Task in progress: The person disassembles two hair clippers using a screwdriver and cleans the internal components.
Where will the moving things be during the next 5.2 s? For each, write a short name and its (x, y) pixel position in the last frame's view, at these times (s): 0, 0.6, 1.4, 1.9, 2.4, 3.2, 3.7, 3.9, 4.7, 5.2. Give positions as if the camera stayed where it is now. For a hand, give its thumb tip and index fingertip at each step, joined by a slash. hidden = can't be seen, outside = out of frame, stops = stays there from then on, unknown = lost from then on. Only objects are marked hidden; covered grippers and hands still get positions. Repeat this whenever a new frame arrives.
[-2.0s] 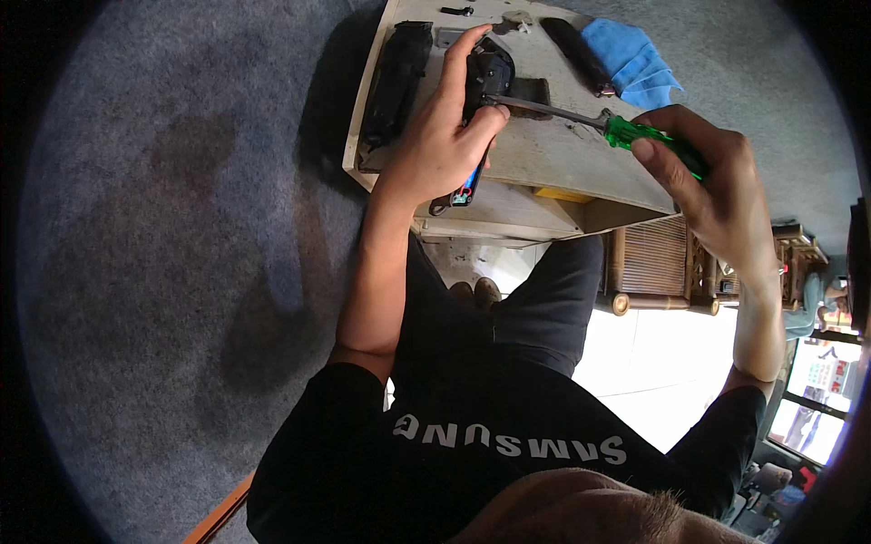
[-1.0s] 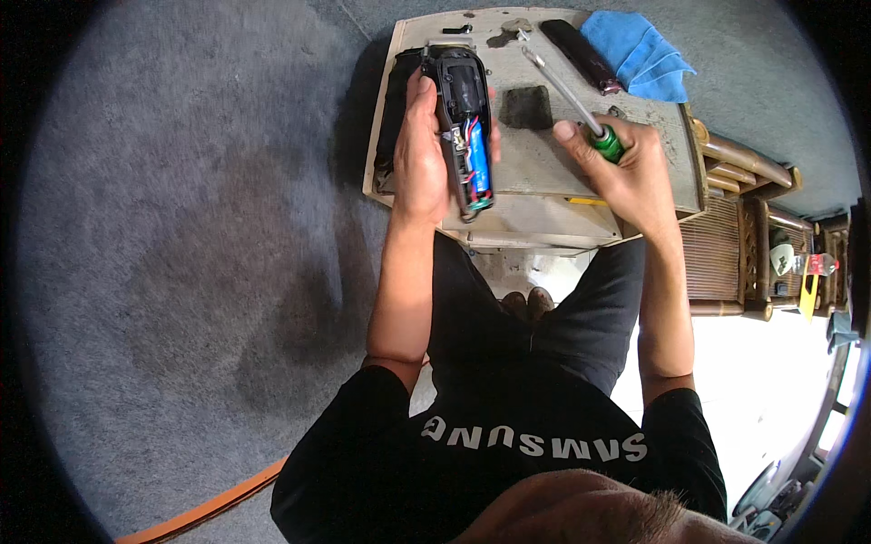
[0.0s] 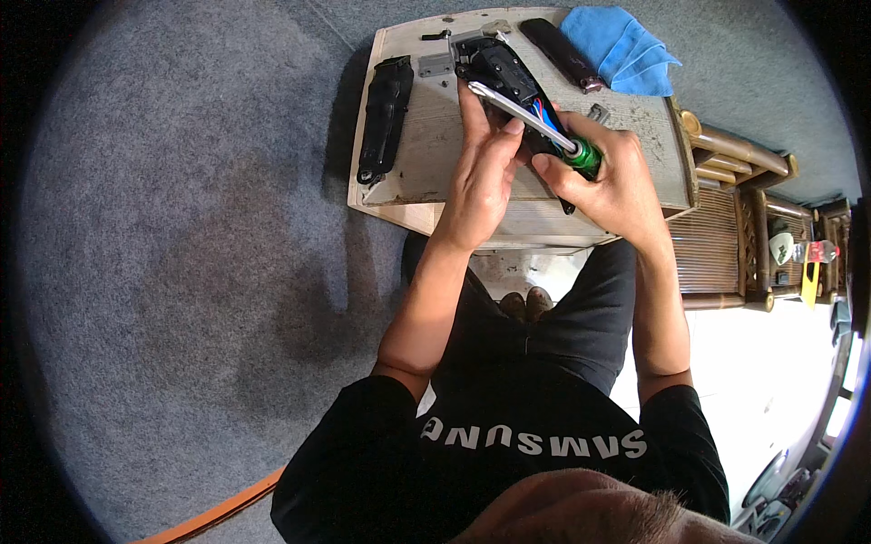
black hair clipper body with blue battery: (523, 106) (516, 101) (454, 146) (445, 148) (494, 124) (536, 110) (538, 113) (535, 114) stops
green-handled screwdriver: (551, 133) (564, 116) (571, 135) (568, 132) (541, 149) (603, 88) (602, 90) (599, 92) (586, 96) (584, 100)
left hand: (507, 128)/(501, 72) (517, 121)/(515, 98) (399, 102)/(490, 114) (402, 101)/(483, 120) (455, 107)/(490, 101) (510, 123)/(506, 94) (533, 138)/(504, 99) (532, 138)/(502, 103) (490, 117)/(506, 99) (467, 96)/(511, 95)
right hand: (541, 166)/(546, 129) (532, 170)/(554, 114) (537, 176)/(540, 150) (536, 172)/(542, 153) (523, 194)/(539, 148) (566, 127)/(556, 113) (563, 123)/(555, 99) (562, 126)/(551, 98) (556, 137)/(548, 97) (555, 139)/(552, 99)

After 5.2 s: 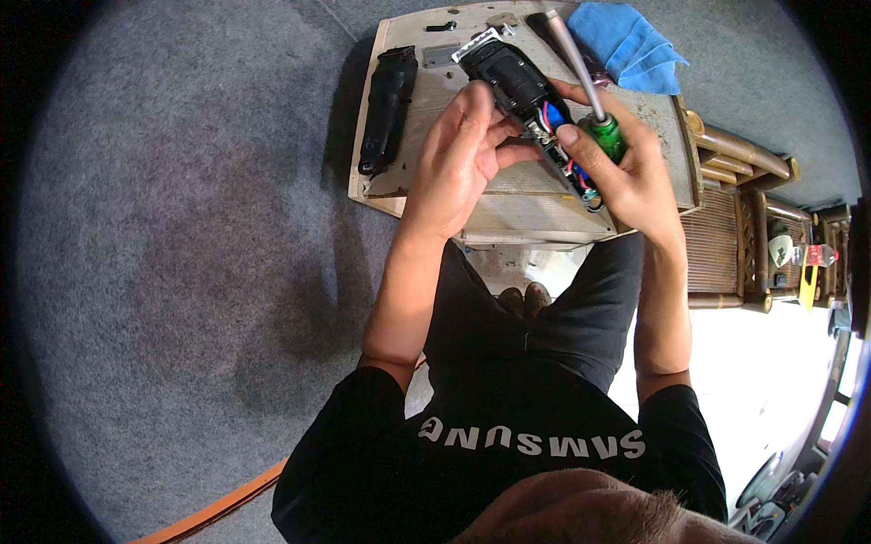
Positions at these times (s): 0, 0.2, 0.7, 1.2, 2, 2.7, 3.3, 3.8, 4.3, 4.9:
black hair clipper body with blue battery: (538, 112) (511, 131) (480, 141) (442, 150) (475, 140) (489, 126) (474, 132) (468, 130) (458, 154) (490, 276)
green-handled screwdriver: (591, 95) (552, 142) (573, 112) (578, 103) (571, 39) (607, 35) (539, 122) (511, 137) (581, 172) (539, 352)
maroon clipper cover: (561, 45) (561, 45) (561, 45) (561, 45) (556, 36) (542, 20) (482, 115) (469, 125) (468, 170) (477, 284)
left hand: (473, 88)/(517, 89) (450, 84)/(500, 83) (435, 76)/(505, 120) (408, 83)/(453, 111) (411, 89)/(478, 79) (422, 86)/(484, 76) (422, 92)/(471, 78) (414, 100)/(483, 84) (432, 103)/(461, 84) (398, 254)/(498, 240)
right hand: (561, 134)/(558, 94) (538, 170)/(531, 108) (546, 152)/(541, 127) (550, 144)/(561, 147) (566, 63)/(599, 51) (577, 63)/(602, 55) (519, 157)/(551, 130) (505, 169)/(535, 136) (522, 211)/(530, 205) (497, 333)/(517, 298)

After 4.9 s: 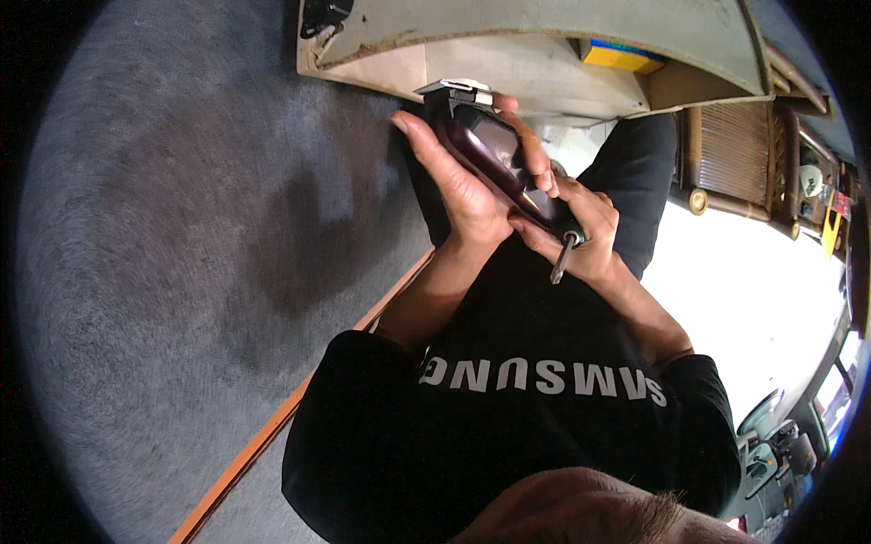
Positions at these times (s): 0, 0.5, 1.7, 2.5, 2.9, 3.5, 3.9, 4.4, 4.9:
black hair clipper body with blue battery: (501, 152) (505, 149) (566, 175) (569, 174) (563, 174) (566, 178) (565, 176) (558, 180) (543, 177)
green-handled screwdriver: (566, 249) (570, 249) (619, 153) (633, 150) (617, 148) (596, 123) (597, 122) (601, 141) (596, 151)
maroon clipper cover: (483, 163) (494, 156) (583, 191) (584, 187) (575, 189) (589, 191) (586, 190) (577, 192) (559, 189)
left hand: (374, 135)/(508, 105) (416, 114)/(523, 116) (559, 200)/(553, 189) (558, 199)/(553, 188) (554, 199)/(548, 184) (577, 213)/(562, 199) (572, 210)/(561, 196) (557, 206)/(546, 194) (527, 182)/(528, 170)
right hand: (514, 223)/(537, 180) (516, 225)/(542, 187) (578, 170)/(579, 151) (576, 168)/(590, 151) (568, 166)/(578, 153) (599, 161)/(552, 151) (591, 160)/(553, 155) (578, 168)/(558, 156) (546, 182)/(556, 160)

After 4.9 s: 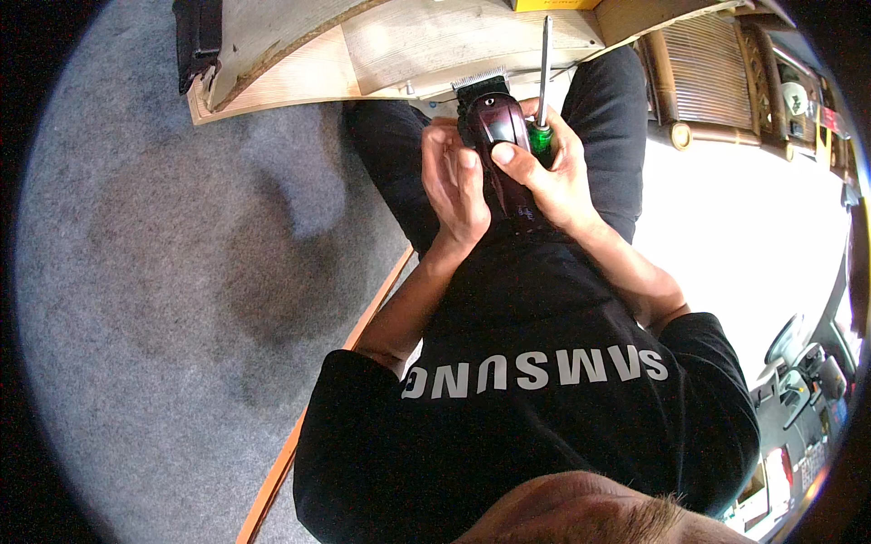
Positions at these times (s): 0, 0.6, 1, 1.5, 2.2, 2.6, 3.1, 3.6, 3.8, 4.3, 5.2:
black hair clipper body with blue battery: (487, 147) (488, 149) (491, 152) (490, 151) (474, 134) (494, 138) (477, 138) (317, 167) (216, 58) outside (222, 6)
green-handled screwdriver: (543, 103) (535, 101) (533, 98) (531, 97) (506, 106) (528, 89) (505, 88) (657, 75) hidden outside outside
maroon clipper cover: (506, 158) (501, 160) (506, 160) (504, 160) (486, 139) (510, 141) (483, 140) (330, 184) (219, 69) outside (242, 6)
left hand: (466, 158)/(471, 143) (453, 142)/(482, 123) (453, 139)/(478, 108) (456, 137)/(479, 108) (428, 127)/(465, 116) (451, 124)/(489, 103) (494, 137)/(502, 112) (260, 204)/(308, 82) (136, 86)/outside outside (164, 17)/outside
right hand: (490, 152)/(501, 124) (484, 151)/(498, 122) (489, 139)/(500, 128) (484, 145)/(504, 127) (468, 167)/(503, 131) (501, 115)/(492, 112) (495, 125)/(502, 124) (586, 91)/(587, 83) outside outside outside

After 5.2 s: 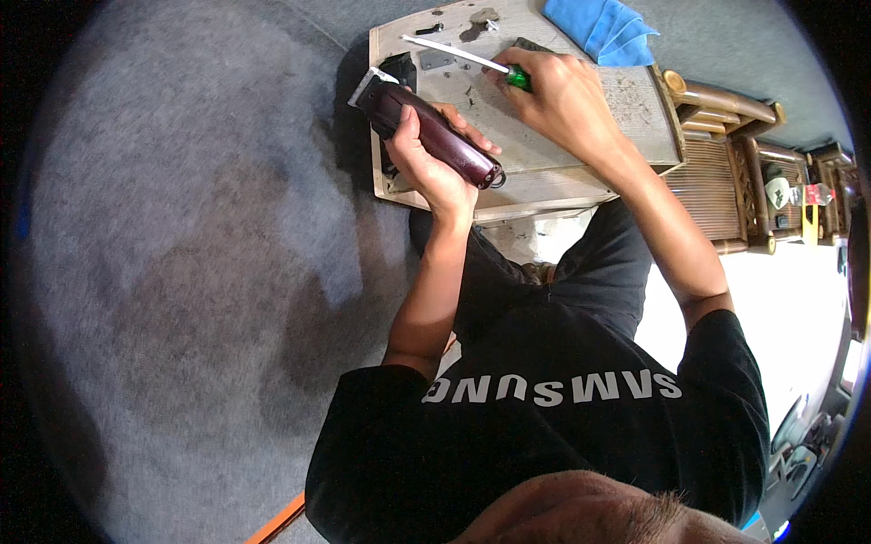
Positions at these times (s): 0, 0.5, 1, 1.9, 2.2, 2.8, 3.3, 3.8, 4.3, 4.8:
black hair clipper body with blue battery: (427, 129) (426, 128) (427, 128) (430, 128) (439, 119) (453, 113) (479, 112) (483, 113) stops
green-handled screwdriver: (487, 63) (455, 78) (490, 73) (475, 83) (530, 70) (554, 79) (551, 35) (532, 39) (571, 58) (607, 104)
maroon clipper cover: (440, 137) (439, 135) (440, 137) (440, 135) (450, 126) (459, 118) (490, 117) (493, 119) stops
left hand: (395, 113)/(423, 91) (392, 113)/(429, 101) (396, 114)/(442, 113) (396, 105)/(441, 114) (402, 109)/(448, 100) (423, 92)/(463, 99) (492, 93)/(490, 89) (498, 99)/(494, 84) (493, 93)/(492, 95) (510, 102)/(499, 94)
right hand: (509, 82)/(506, 69) (471, 98)/(478, 80) (503, 86)/(507, 74) (501, 95)/(513, 88) (495, 99)/(508, 92) (508, 98)/(510, 108) (511, 45)/(516, 55) (500, 55)/(513, 50) (573, 56)/(561, 45) (622, 133)/(612, 97)

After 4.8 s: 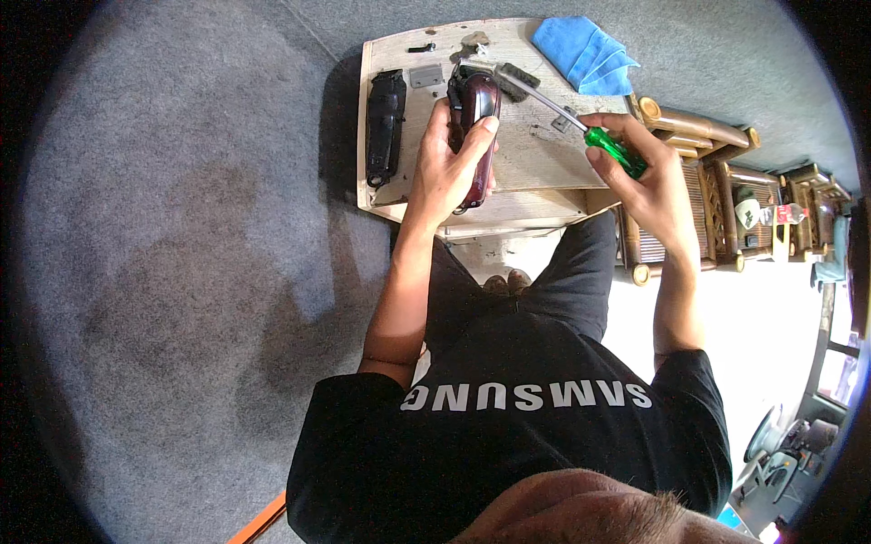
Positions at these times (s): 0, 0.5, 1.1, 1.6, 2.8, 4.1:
green-handled screwdriver: (582, 128) (586, 130) (583, 129) (582, 129) (600, 106) (595, 100)
left hand: (493, 122)/(482, 114) (501, 125)/(485, 115) (502, 125)/(487, 115) (503, 126)/(488, 120) (515, 129)/(496, 120) (509, 132)/(491, 120)
right hand: (594, 155)/(588, 121) (601, 157)/(592, 126) (600, 158)/(588, 126) (599, 157)/(588, 125) (616, 127)/(621, 91) (631, 112)/(658, 89)

